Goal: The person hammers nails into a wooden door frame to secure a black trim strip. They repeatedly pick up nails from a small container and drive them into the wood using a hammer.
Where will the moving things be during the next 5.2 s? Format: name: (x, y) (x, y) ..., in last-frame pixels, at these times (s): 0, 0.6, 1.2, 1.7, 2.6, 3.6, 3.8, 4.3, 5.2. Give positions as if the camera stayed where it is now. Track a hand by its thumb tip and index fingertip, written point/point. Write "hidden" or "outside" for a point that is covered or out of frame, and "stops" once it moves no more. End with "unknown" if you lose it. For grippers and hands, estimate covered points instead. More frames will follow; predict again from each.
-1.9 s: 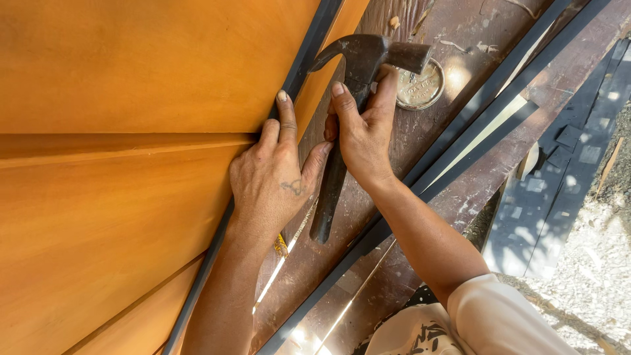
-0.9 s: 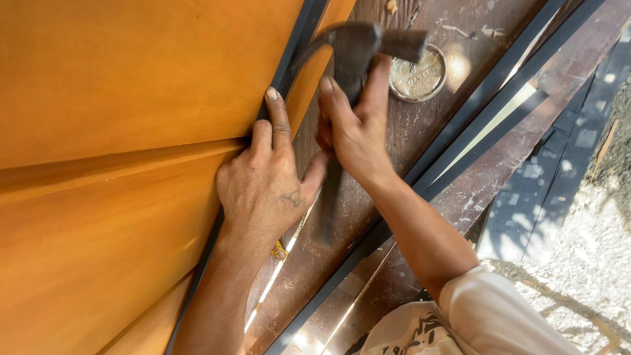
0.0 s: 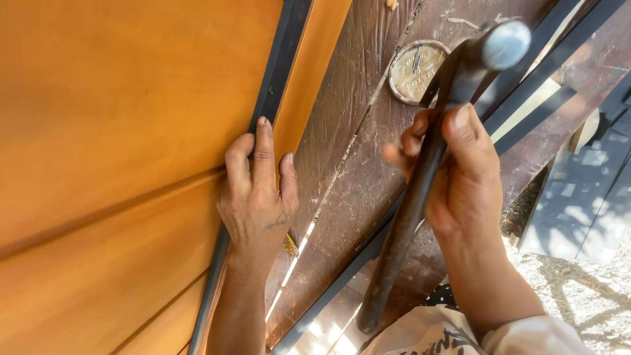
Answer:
dark metal claw hammer: (434, 153) (439, 86) (384, 38) (371, 48) (382, 30) (368, 59) (397, 48) (409, 176) (347, 192)
left hand: (287, 159)/(260, 124) (283, 148)/(263, 113) (286, 149)/(261, 118) (285, 147)/(259, 113) (282, 148)/(258, 118) (280, 149)/(258, 121) (277, 147)/(255, 119) (276, 160)/(249, 119) (272, 183)/(242, 117)
right hand: (468, 115)/(437, 117) (385, 110)/(396, 69) (308, 68)/(320, 23) (305, 72)/(311, 27) (316, 64)/(323, 14) (306, 87)/(316, 47) (330, 74)/(347, 36) (401, 147)/(421, 111) (329, 171)/(340, 133)

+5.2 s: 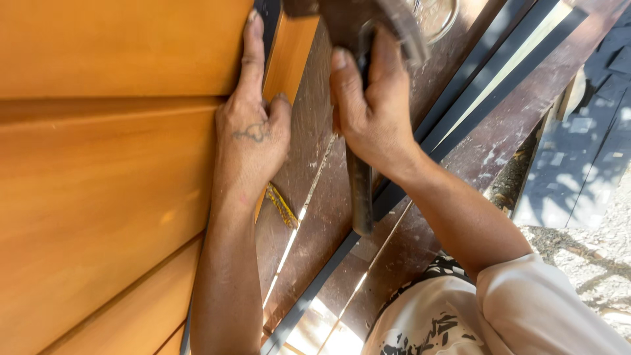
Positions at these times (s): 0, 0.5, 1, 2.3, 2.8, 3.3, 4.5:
dark metal claw hammer: (359, 89) (430, 47) outside (406, 7) outside (411, 14) (354, 92)
left hand: (279, 100)/(245, 11) (272, 92)/(239, 9) (272, 64)/outside (276, 78)/outside (280, 94)/(257, 19) (272, 73)/outside (276, 79)/outside
right hand: (340, 60)/(348, 23) outside/(387, 9) outside/(363, 4) (338, 6)/(351, 12) outside/(348, 6) (347, 5)/outside (344, 39)/(355, 12)

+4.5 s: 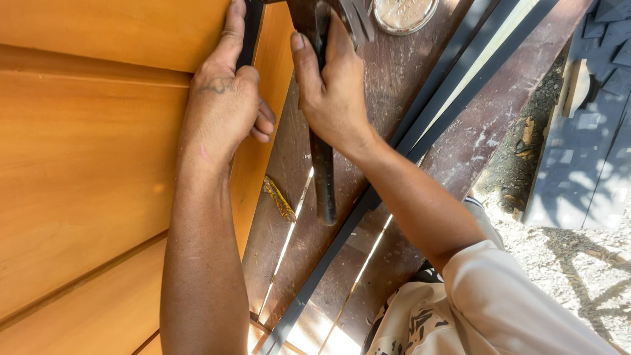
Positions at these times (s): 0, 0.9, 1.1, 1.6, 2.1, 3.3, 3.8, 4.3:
dark metal claw hammer: (319, 89) (332, 89) (319, 95) (329, 88) (338, 81) (338, 89) (413, 155) (432, 120)
left hand: (248, 80)/(237, 5) (247, 79)/(230, 6) (249, 80)/outside (250, 78)/outside (250, 75)/outside (249, 88)/(226, 1) (272, 87)/(240, 18) (346, 126)/(348, 107)
right hand: (302, 42)/(313, 19) (320, 46)/(335, 14) (300, 48)/(312, 25) (312, 43)/(321, 18) (321, 39)/(330, 14) (334, 55)/(336, 48) (431, 115)/(416, 103) (474, 64)/(441, 52)

